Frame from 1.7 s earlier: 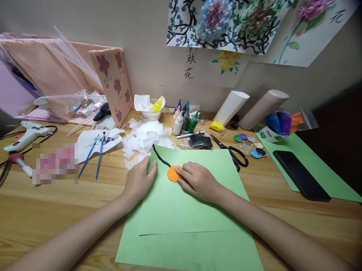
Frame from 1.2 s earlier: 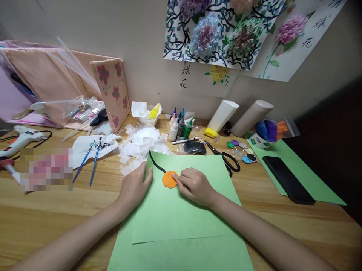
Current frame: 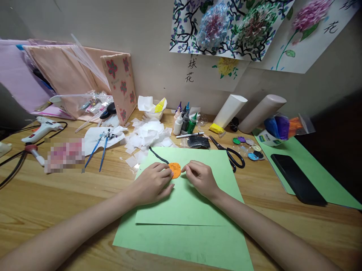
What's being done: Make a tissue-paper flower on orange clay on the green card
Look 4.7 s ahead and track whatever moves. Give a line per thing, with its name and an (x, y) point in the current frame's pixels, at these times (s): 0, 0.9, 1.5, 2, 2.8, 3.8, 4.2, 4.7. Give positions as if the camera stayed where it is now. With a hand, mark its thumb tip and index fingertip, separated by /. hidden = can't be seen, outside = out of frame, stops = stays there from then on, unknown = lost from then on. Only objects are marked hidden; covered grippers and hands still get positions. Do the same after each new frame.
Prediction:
plastic bag of orange clay: (295, 126) (295, 126) (295, 126) (295, 126) (301, 122) (148, 177) (147, 178) (146, 180)
left hand: (173, 185)/(173, 181) (166, 178)/(171, 176) (168, 186)/(183, 173) (169, 188)/(183, 175) (168, 185)/(182, 176) (142, 152)/(162, 173) (145, 155)/(166, 174) (150, 154)/(165, 177)
right hand: (186, 167)/(183, 175) (184, 174)/(178, 175) (196, 158)/(191, 154) (216, 134)/(220, 129) (318, 120)/(316, 120) (162, 162)/(155, 153) (167, 162)/(165, 158) (164, 164)/(162, 161)

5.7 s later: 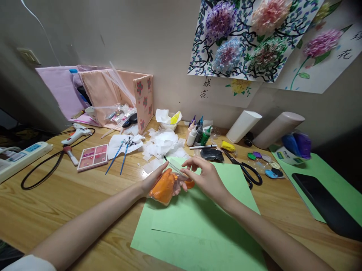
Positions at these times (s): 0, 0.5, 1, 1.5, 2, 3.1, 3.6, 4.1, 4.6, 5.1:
plastic bag of orange clay: (164, 187) (165, 185) (172, 186) (171, 185) (171, 184) (166, 171) stops
left hand: (170, 160)/(188, 185) (170, 160)/(182, 182) (177, 174)/(188, 184) (179, 174)/(185, 187) (178, 174)/(183, 187) (169, 159)/(176, 163) (170, 160)/(179, 163) stops
right hand: (183, 169)/(184, 169) (184, 171)/(185, 174) (190, 171)/(181, 173) (184, 174)/(183, 176) (186, 176)/(184, 179) (194, 183)/(190, 180) (198, 183)/(197, 188) (196, 185)/(193, 182) (196, 184)/(192, 185) (192, 183)/(187, 175)

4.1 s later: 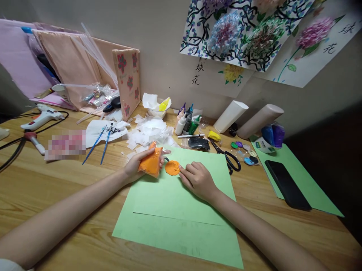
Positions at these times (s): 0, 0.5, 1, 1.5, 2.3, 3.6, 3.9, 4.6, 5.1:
right hand: (182, 173)/(179, 170) (181, 172)/(178, 173) (177, 171)/(173, 164) (177, 169)/(172, 165) stops

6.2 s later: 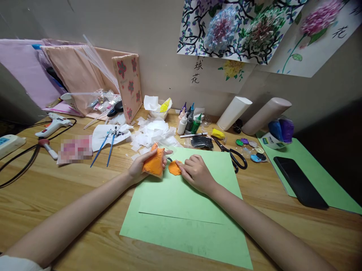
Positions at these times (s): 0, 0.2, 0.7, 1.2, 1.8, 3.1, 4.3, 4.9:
right hand: (181, 167)/(176, 165) (181, 168)/(176, 165) (182, 166)/(177, 163) (189, 161)/(183, 160) (192, 211)/(192, 207) (200, 266)/(194, 259) outside/(191, 261) outside

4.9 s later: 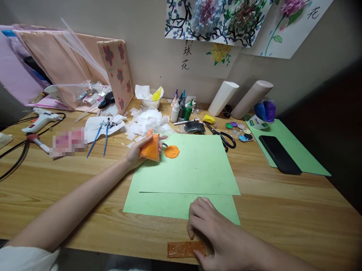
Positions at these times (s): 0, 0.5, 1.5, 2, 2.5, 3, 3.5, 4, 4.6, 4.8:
plastic bag of orange clay: (150, 147) (151, 147) (151, 147) (148, 144) (146, 141) (141, 138) (155, 144) (158, 144) (142, 137) (132, 135)
flat brown translucent strip: (186, 249) (185, 251) (189, 185) (189, 178) (189, 171) (175, 129) (198, 126) (239, 151) (154, 78) (142, 87)
left hand: (153, 136)/(163, 138) (153, 136)/(162, 138) (153, 136)/(163, 139) (153, 136)/(164, 139) (152, 136)/(165, 139) (157, 141)/(167, 145) (160, 141)/(168, 140) (160, 141)/(167, 140) (159, 140)/(167, 143) (157, 139)/(166, 141)
right hand: (203, 254)/(196, 240) (202, 247)/(196, 242) (204, 182)/(207, 191) unknown

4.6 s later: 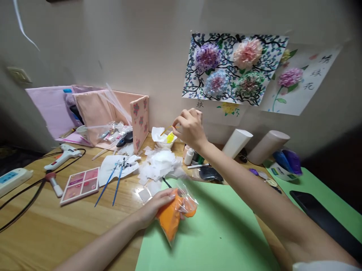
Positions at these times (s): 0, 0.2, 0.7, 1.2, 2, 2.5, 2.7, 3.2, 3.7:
plastic bag of orange clay: (171, 215) (164, 212) (160, 207) (170, 207) (238, 213) (246, 216) stops
flat brown translucent strip: (176, 131) (161, 132) (164, 136) stops
white tissue paper roll: (237, 143) (237, 143) (237, 143) (237, 143) (237, 143) (237, 143) (237, 143) (256, 168) (229, 180)
left hand: (178, 195)/(185, 197) (176, 194)/(184, 195) (174, 194)/(185, 193) (177, 199)/(180, 187) (192, 215)/(195, 199) (186, 205)/(190, 200) (197, 201)/(200, 198) (232, 172)/(232, 170) (219, 170)/(217, 184)
right hand: (175, 126)/(175, 127) (166, 126)/(165, 128) (164, 134)/(165, 135) (203, 172)/(190, 167) (232, 211)/(224, 210) (250, 176)/(254, 166) (234, 142)/(247, 136) (290, 160)/(251, 154) (247, 169)/(217, 169)

